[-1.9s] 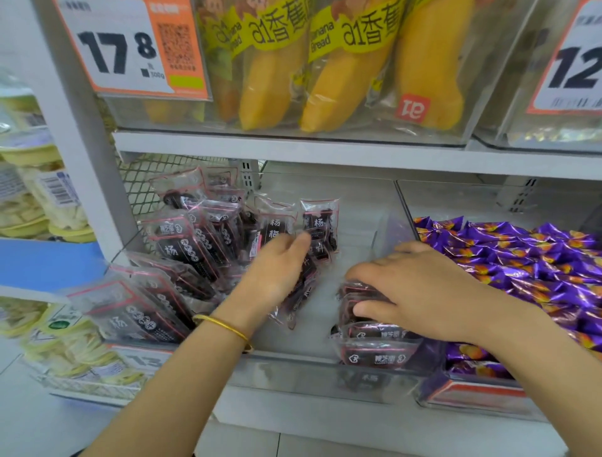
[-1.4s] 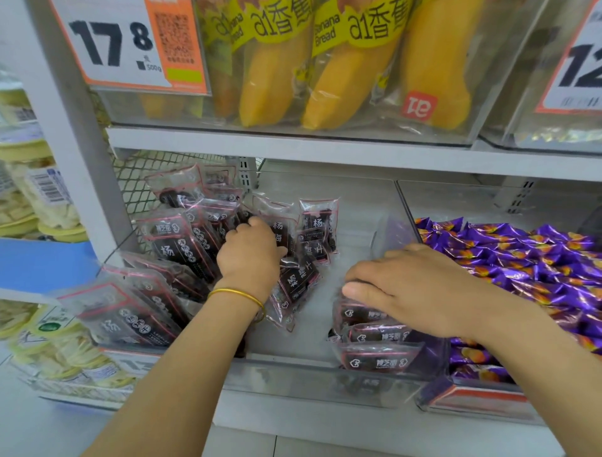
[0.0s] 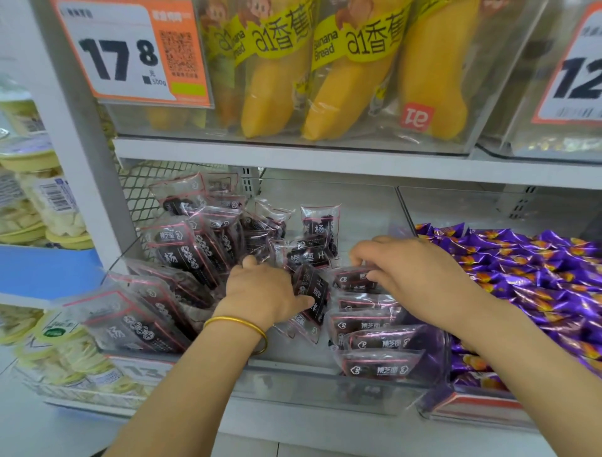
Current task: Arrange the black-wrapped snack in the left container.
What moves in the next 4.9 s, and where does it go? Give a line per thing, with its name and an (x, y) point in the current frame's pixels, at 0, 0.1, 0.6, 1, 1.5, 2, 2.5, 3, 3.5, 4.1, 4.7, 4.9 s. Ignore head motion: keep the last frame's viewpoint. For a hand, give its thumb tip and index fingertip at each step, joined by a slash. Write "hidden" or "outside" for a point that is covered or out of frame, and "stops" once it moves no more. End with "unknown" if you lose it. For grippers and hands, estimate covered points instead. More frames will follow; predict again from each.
black snack packet: (320, 230) (320, 230) (320, 230) (320, 230) (320, 230) (320, 230) (320, 230) (320, 230) (338, 223) (343, 227) (354, 220) (362, 220)
left hand: (314, 296)/(278, 290) (316, 300)/(279, 292) (320, 305)/(277, 268) (320, 321)/(279, 281) (306, 252)/(310, 230) (352, 208)/(358, 220) (286, 241)/(288, 232) (307, 231)/(312, 199) (335, 229)/(337, 204) (344, 234)/(323, 209) (333, 212)/(351, 221) (332, 207)/(368, 227)
right hand: (362, 266)/(349, 257) (365, 267)/(350, 260) (368, 269)/(350, 259) (366, 270)/(348, 259) (364, 270)/(348, 266) (368, 266)/(367, 253) (369, 271)/(347, 230) (369, 271)/(346, 227) (366, 271)/(346, 227) (361, 270)/(346, 222) (392, 223)/(373, 200) (411, 221)/(385, 206)

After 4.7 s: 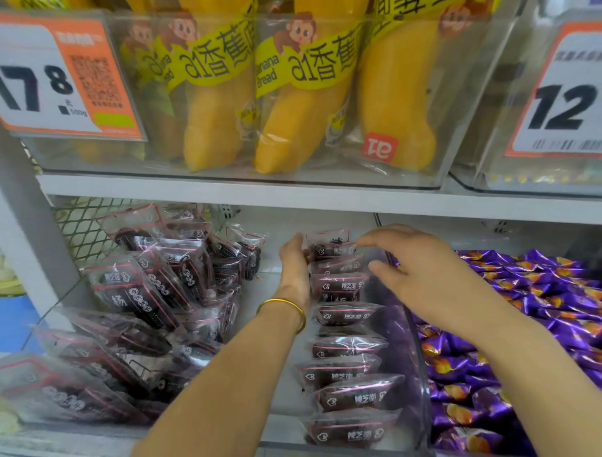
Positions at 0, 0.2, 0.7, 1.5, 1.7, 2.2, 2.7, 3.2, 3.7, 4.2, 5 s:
bunch of black snack packets: (71, 379) (71, 379) (71, 379) (79, 375) (99, 365) (115, 361) (187, 365) (269, 390) (253, 402) (247, 404) (247, 404)
bunch of black snack packets: (146, 285) (146, 285) (146, 285) (132, 284) (142, 280) (154, 273) (234, 247) (270, 280) (266, 306) (276, 311) (287, 310)
left hand: (308, 236)/(328, 247) (307, 232)/(346, 252) (304, 246)/(327, 254) (43, 412)/(71, 329) (52, 397)/(83, 339) (82, 359)/(95, 334) (169, 345)/(171, 321) (255, 388)/(261, 355) (249, 377)/(253, 376) (262, 263)/(258, 242) (275, 258)/(285, 251)
right hand: (366, 255)/(345, 229) (387, 251)/(360, 234) (359, 259)/(328, 239) (100, 306)/(122, 253) (125, 288)/(137, 247) (126, 283)/(134, 251) (224, 241)/(231, 227) (263, 262)/(265, 247) (262, 302)/(265, 291) (283, 311)/(271, 289) (289, 287)/(270, 249)

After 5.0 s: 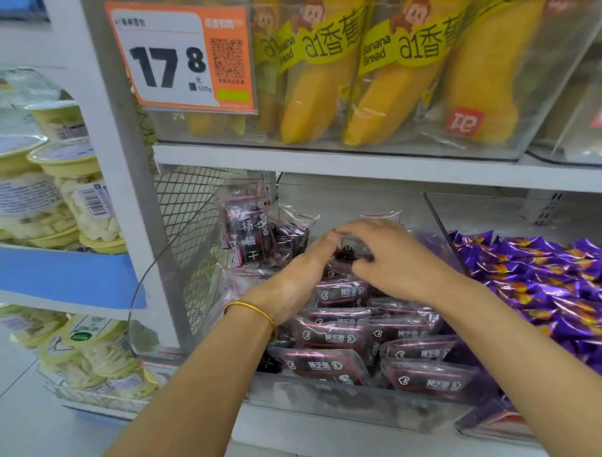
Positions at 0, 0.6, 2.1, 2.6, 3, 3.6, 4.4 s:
bunch of black snack packets: (246, 229) (250, 231) (323, 230) (333, 225) (335, 229) (342, 252) (333, 256)
left hand: (337, 232)/(339, 229) (261, 233)/(241, 169) (323, 231)/(324, 175) (337, 229)/(334, 183) (340, 236)/(339, 190) (347, 225)/(357, 206) (241, 234)/(246, 213)
right hand: (350, 259)/(331, 224) (324, 291)/(324, 264) (329, 288)/(325, 263) (329, 290)/(324, 265) (327, 293)/(321, 266) (356, 251)/(338, 248) (315, 221)/(288, 210)

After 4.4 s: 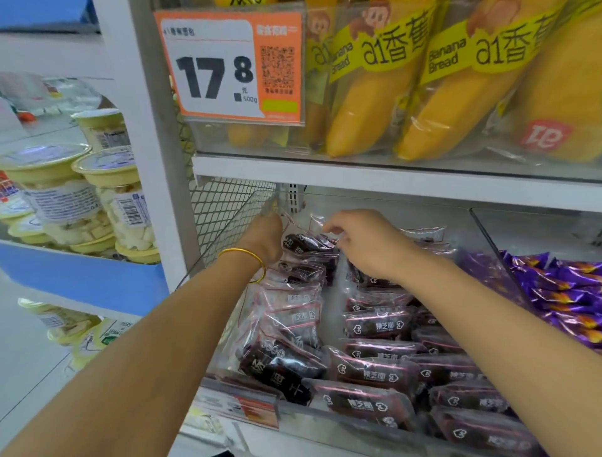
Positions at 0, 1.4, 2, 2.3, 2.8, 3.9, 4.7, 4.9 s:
black snack packet: (309, 243) (319, 250) (321, 249) (328, 244) (324, 244) (322, 236) stops
black snack packet: (292, 316) (292, 316) (292, 316) (292, 316) (292, 316) (292, 316) (296, 337) (304, 340)
left hand: (271, 244)/(275, 222) (289, 230)/(288, 210) (264, 272)/(277, 258) (310, 252)/(322, 246) (316, 209)/(309, 209) (290, 296)/(281, 273) (290, 317)/(291, 308) (304, 329)/(314, 323)
right hand: (351, 235)/(321, 223) (312, 231)/(326, 210) (328, 219)/(330, 211) (325, 217)/(328, 212) (326, 217)/(316, 205) (285, 284)/(281, 259) (297, 283)/(301, 274) (299, 282)/(301, 274)

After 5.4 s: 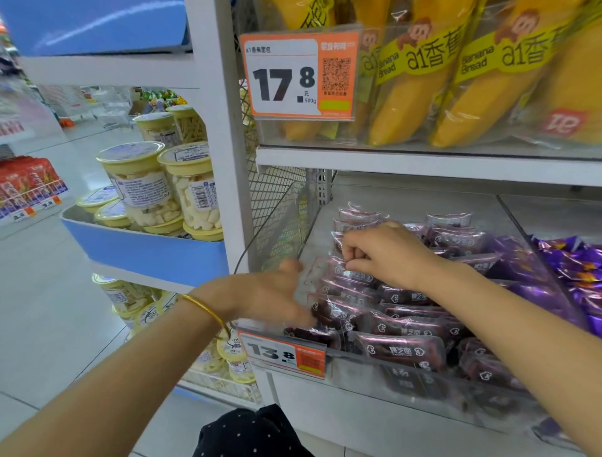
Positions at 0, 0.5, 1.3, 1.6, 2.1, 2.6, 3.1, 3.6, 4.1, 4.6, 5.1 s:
bunch of black snack packets: hidden hidden hidden hidden hidden hidden (418, 246) (417, 246) (419, 244) (419, 240) (428, 236)
black snack packet: (357, 220) (357, 220) (357, 220) (357, 220) (357, 220) (357, 220) (363, 221) (367, 224) stops
black snack packet: (315, 335) (328, 329) (339, 331) stops
left hand: (316, 321)/(307, 273) (323, 303)/(321, 293) (352, 297)/(357, 280) (319, 261)/(315, 269) (326, 256)/(327, 247) (325, 242)/(347, 275) (338, 208)/(346, 225) (344, 191)/(340, 204) (352, 202)/(346, 211) (349, 208)/(358, 198) (359, 200)/(356, 191)
right hand: (340, 262)/(343, 257) (341, 262)/(344, 257) (337, 265)/(342, 262) (336, 267)/(340, 265) (351, 258)/(354, 248) (403, 222)/(380, 219) (464, 242)/(433, 216) (426, 229)/(423, 223) (407, 218)/(403, 215) (429, 217)/(423, 219) (439, 210)/(426, 209)

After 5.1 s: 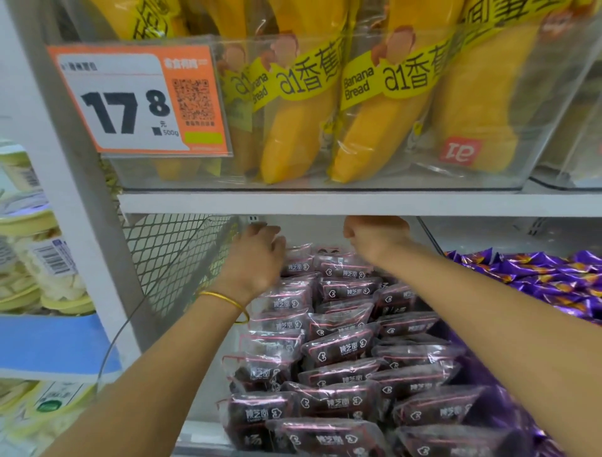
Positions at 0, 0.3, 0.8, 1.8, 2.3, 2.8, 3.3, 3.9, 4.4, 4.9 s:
black snack packet: (453, 444) (453, 444) (453, 444) (453, 444) (453, 444) (453, 444) (453, 444) (441, 440) (426, 410) hidden
bunch of black snack packets: (331, 419) (331, 419) (331, 419) (331, 419) (331, 419) (331, 419) (329, 411) (349, 425) (352, 420) (346, 408)
bunch of black snack packets: (339, 335) (339, 335) (339, 335) (340, 332) (345, 332) (349, 331) (351, 340) stops
left hand: (280, 234)/(279, 222) (322, 255)/(320, 233) (330, 257)/(327, 232) (332, 290)/(340, 279) (344, 337)/(335, 303) (348, 320)/(367, 293) (340, 367)/(339, 368) (351, 436)/(341, 420) (358, 383)/(347, 333) (308, 368)/(303, 307)
right hand: (365, 235)/(354, 235) (415, 263)/(391, 256) (392, 268)/(395, 273) (396, 275)/(396, 279) (382, 344)/(393, 336) (392, 311)/(389, 306) (419, 334)/(413, 330) (405, 441)/(389, 367) (452, 401)/(415, 374) (376, 412)/(354, 326)

